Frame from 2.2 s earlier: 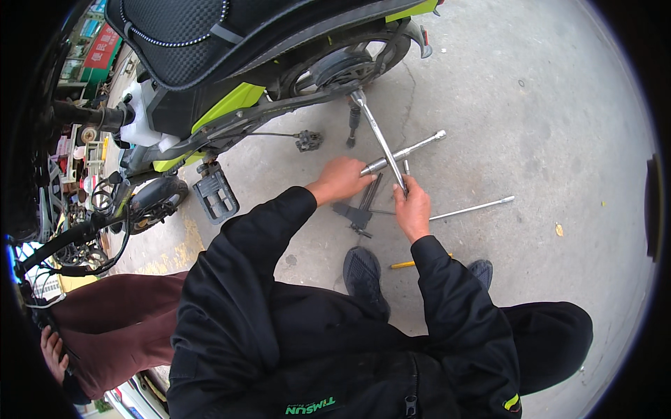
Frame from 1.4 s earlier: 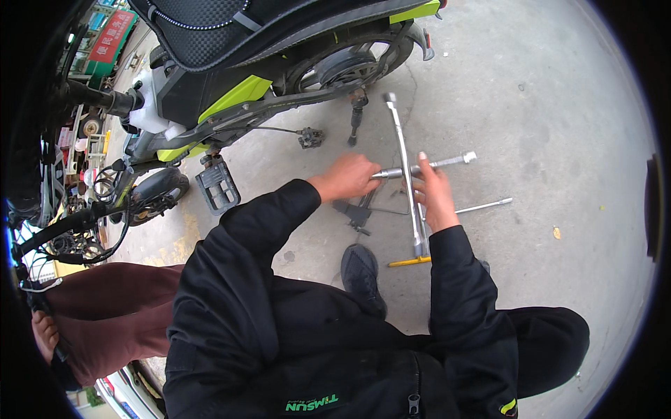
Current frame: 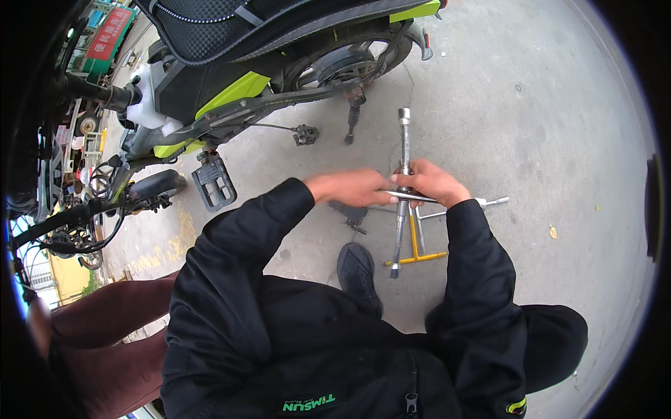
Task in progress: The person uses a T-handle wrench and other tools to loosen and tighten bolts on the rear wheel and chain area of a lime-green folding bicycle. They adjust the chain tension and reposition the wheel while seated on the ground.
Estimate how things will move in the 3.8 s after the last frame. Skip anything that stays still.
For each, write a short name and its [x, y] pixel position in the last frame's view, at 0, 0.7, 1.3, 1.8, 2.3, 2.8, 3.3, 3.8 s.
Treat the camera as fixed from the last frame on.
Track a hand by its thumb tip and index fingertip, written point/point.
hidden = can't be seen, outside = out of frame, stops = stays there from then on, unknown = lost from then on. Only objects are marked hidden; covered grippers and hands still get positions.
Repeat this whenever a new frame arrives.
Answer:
chrome four-way cross wrench: [404, 194] [388, 164] [380, 161] [387, 170] [390, 175] stops
left hand: [395, 204]/[383, 197] [382, 173]/[365, 178] [351, 179]/[337, 176] [358, 189]/[341, 192] [354, 196]/[340, 196] [357, 195]/[341, 196] [359, 194]/[345, 194] [360, 188]/[355, 181]
right hand: [394, 177]/[403, 182] [395, 174]/[387, 188] [388, 170]/[381, 185] [453, 142]/[433, 143] [448, 150]/[446, 155] [449, 149]/[446, 154] [455, 148]/[450, 153] [464, 144]/[459, 150]

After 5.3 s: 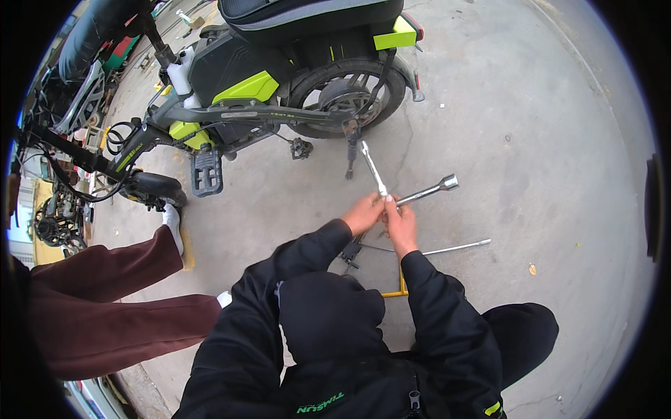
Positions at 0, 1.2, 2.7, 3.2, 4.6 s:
chrome four-way cross wrench: [390, 204] [378, 177] [388, 182] [389, 181] [474, 195]
left hand: [387, 197]/[392, 200] [349, 196]/[337, 196] [352, 182]/[349, 181] [317, 221]/[323, 214] [474, 253]/[474, 223]
right hand: [388, 196]/[388, 197] [365, 174]/[364, 182] [380, 176]/[368, 186] [366, 191]/[380, 171] [353, 133]/[354, 141]

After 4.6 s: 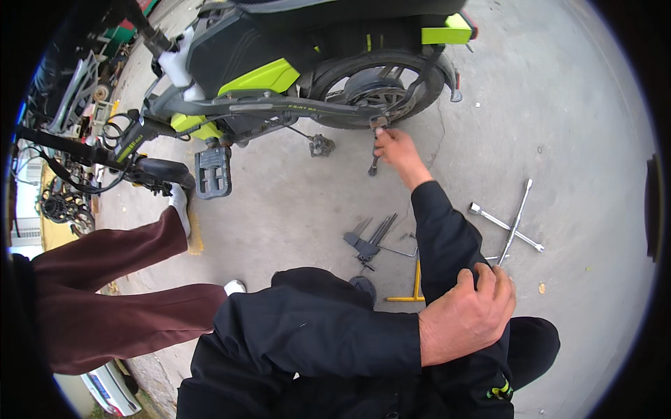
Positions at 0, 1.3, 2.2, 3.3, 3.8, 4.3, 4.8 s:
small steel axle nut: [379, 131] [389, 131] [388, 126] [392, 122] [392, 124] [388, 124] [384, 126]
left hand: [495, 304]/[503, 274] [499, 262]/[498, 246] [491, 282]/[495, 264] [487, 291]/[494, 269] [488, 294]/[494, 274] [488, 303]/[496, 280] [489, 301]/[494, 279]
right hand: [381, 130]/[380, 136] [387, 128]/[394, 134] [390, 127]/[386, 135] [386, 123]/[382, 131] [392, 122]/[380, 130] [395, 119]/[389, 125] [394, 119]/[387, 127]

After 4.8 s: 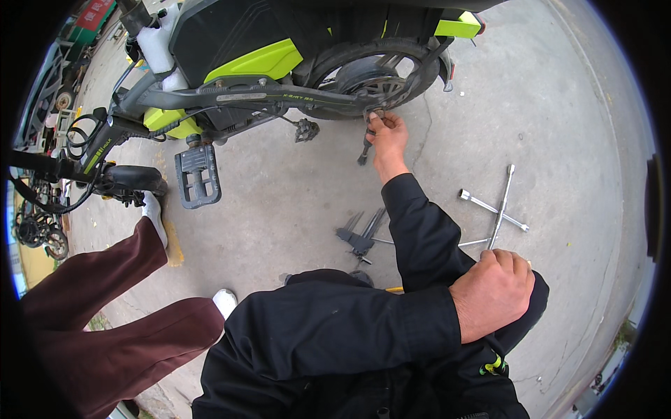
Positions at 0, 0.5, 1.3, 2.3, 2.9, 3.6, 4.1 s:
black kickstand with metal bracket: [367, 142] [367, 142] [372, 137] [346, 206] [319, 231] stops
left hand: [508, 282]/[510, 261] [507, 282]/[510, 261] [507, 277]/[509, 257] [503, 312]/[508, 286] [498, 342]/[496, 311] [492, 336]/[492, 312] [439, 287]/[436, 281]
right hand: [385, 108]/[376, 115] [377, 119]/[385, 118] [365, 129]/[384, 123] [343, 213]/[350, 213] [324, 229]/[333, 215] [350, 229]/[350, 218] [459, 171]/[457, 158]

